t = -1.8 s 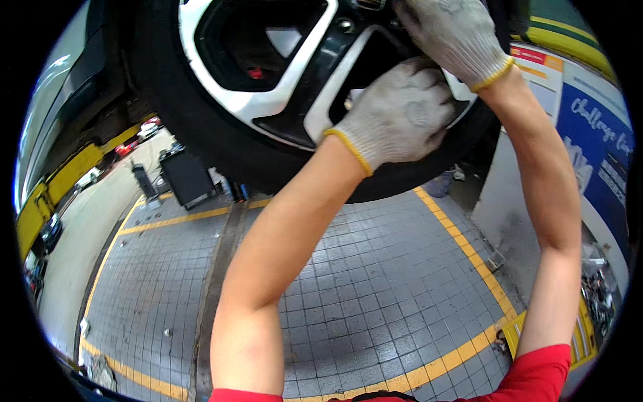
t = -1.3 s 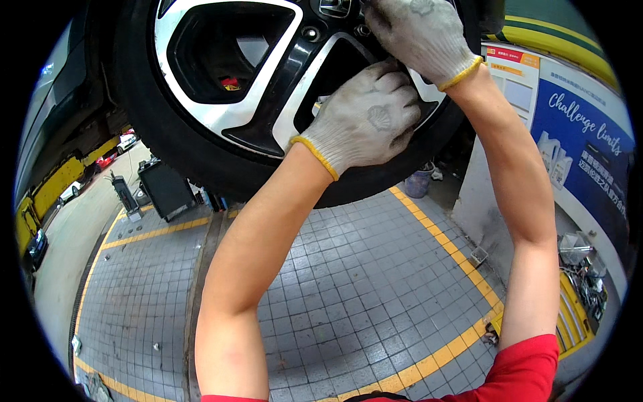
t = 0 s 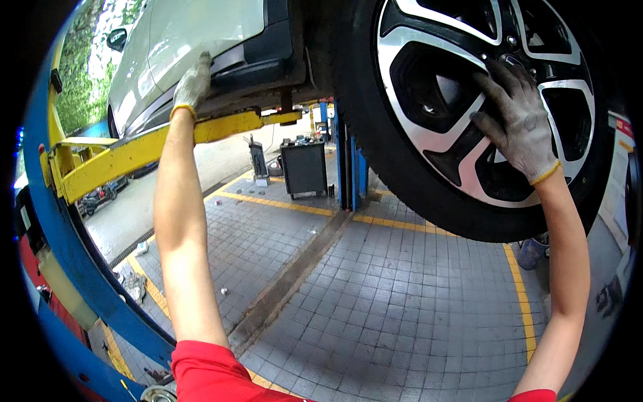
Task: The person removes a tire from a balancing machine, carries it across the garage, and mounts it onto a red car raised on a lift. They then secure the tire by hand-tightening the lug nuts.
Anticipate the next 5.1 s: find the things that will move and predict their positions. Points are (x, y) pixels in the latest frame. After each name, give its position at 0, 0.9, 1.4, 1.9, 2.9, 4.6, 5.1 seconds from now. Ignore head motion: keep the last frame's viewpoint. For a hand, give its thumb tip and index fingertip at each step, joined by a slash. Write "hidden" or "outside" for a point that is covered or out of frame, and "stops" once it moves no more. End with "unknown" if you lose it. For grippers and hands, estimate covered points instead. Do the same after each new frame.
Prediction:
left hand: (203, 53)/(197, 61) (223, 68)/(218, 69) (218, 64)/(212, 59) (206, 46)/(207, 44) (521, 184)/(520, 169) (524, 201)/(519, 193) (524, 199)/(518, 198)
right hand: (483, 112)/(484, 74) (488, 108)/(487, 74) (488, 110)/(485, 75) (483, 103)/(490, 66) (557, 78)/(560, 63) unknown

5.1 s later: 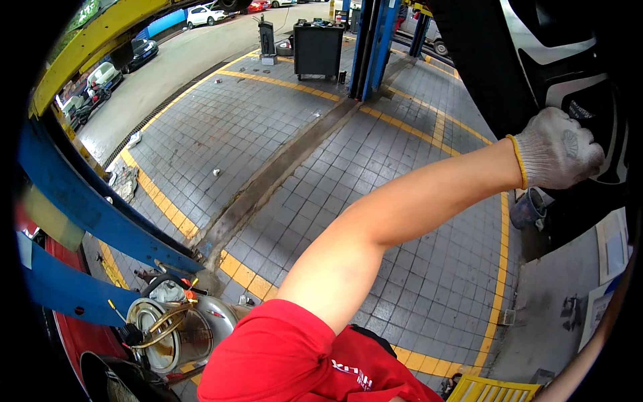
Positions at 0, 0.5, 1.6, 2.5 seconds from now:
left hand: (594, 169)/(588, 163) (589, 165)/(592, 155) (568, 139)/(579, 131) (572, 55)/(576, 66)

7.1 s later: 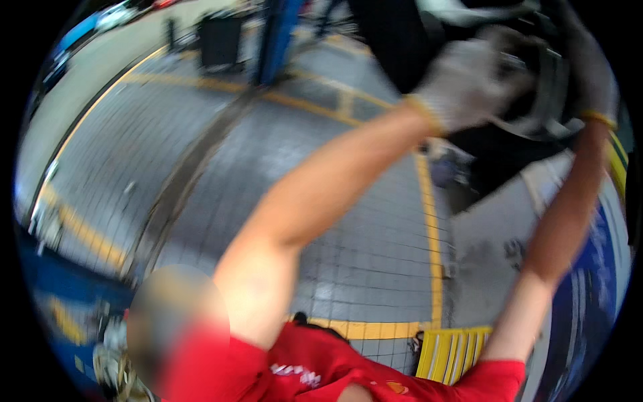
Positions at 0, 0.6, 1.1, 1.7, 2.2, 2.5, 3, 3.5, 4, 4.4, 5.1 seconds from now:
left hand: (530, 92)/(515, 56) (521, 105)/(508, 33) (523, 113)/(526, 81) (530, 114)/(523, 91) (529, 114)/(519, 95) (530, 113)/(523, 91) (525, 116)/(524, 93) (525, 112)/(523, 89) (527, 113)/(524, 93) (522, 107)/(517, 88) (441, 235)/(447, 225)

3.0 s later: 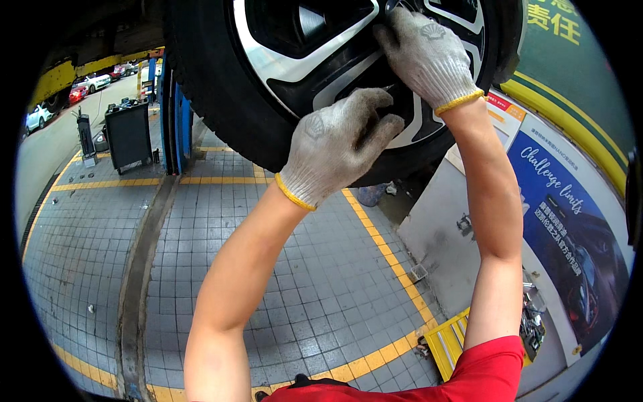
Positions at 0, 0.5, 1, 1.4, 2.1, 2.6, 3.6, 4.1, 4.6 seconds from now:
left hand: (393, 124)/(385, 99) (391, 120)/(382, 97) (394, 120)/(385, 100) (388, 115)/(377, 98) (370, 264)/(372, 252) (314, 368)/(305, 368) outside unknown
right hand: (379, 25)/(391, 21) (383, 19)/outside (388, 5)/outside (410, 10)/outside (368, 349)/(371, 345) outside outside unknown

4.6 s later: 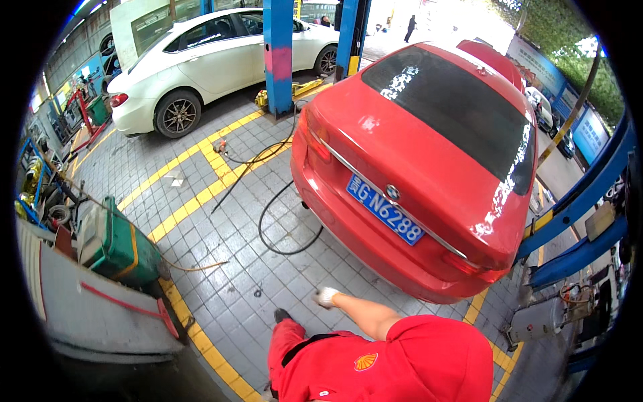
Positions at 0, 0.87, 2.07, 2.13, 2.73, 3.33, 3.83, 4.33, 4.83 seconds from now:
orange and silver impact wrench: (220, 147) (220, 147) (219, 146) (221, 144) (220, 145) (213, 145) (204, 118) (211, 159) (223, 189)
black air hose: (263, 231) (263, 231) (236, 218) (237, 215) (246, 221) (286, 200) (271, 179) (273, 222) (292, 226)
left hand: (271, 375)/(275, 382) (188, 218)/(189, 225) (224, 159)/(227, 156) (225, 157)/(228, 156) (223, 161)/(226, 159) (214, 139)/(211, 139) (213, 111)/(210, 112) (222, 150)/(218, 149) (233, 184)/(225, 181)
right hand: (314, 300)/(320, 303) (260, 159)/(261, 164) (212, 200)/(216, 204) (214, 200)/(217, 205) (211, 199)/(213, 200) (163, 209)/(167, 214) (163, 263)/(159, 258) (133, 310)/(141, 315) (170, 374)/(169, 370)

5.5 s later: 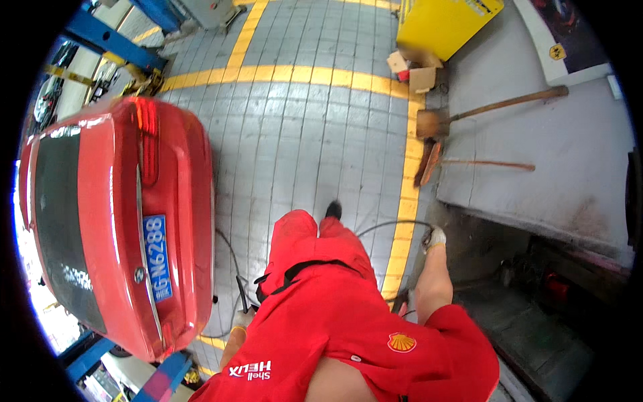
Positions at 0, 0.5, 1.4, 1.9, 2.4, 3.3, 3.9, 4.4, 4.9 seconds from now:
black air hose: (231, 253) (228, 190) outside outside outside outside outside outside outside
left hand: (253, 305)/(251, 313) (270, 175)/(268, 182) outside/(302, 5) outside outside outside outside outside outside
right hand: (433, 223)/(432, 230) (431, 163)/(426, 164) (403, 10)/(407, 20) outside outside outside outside outside unknown

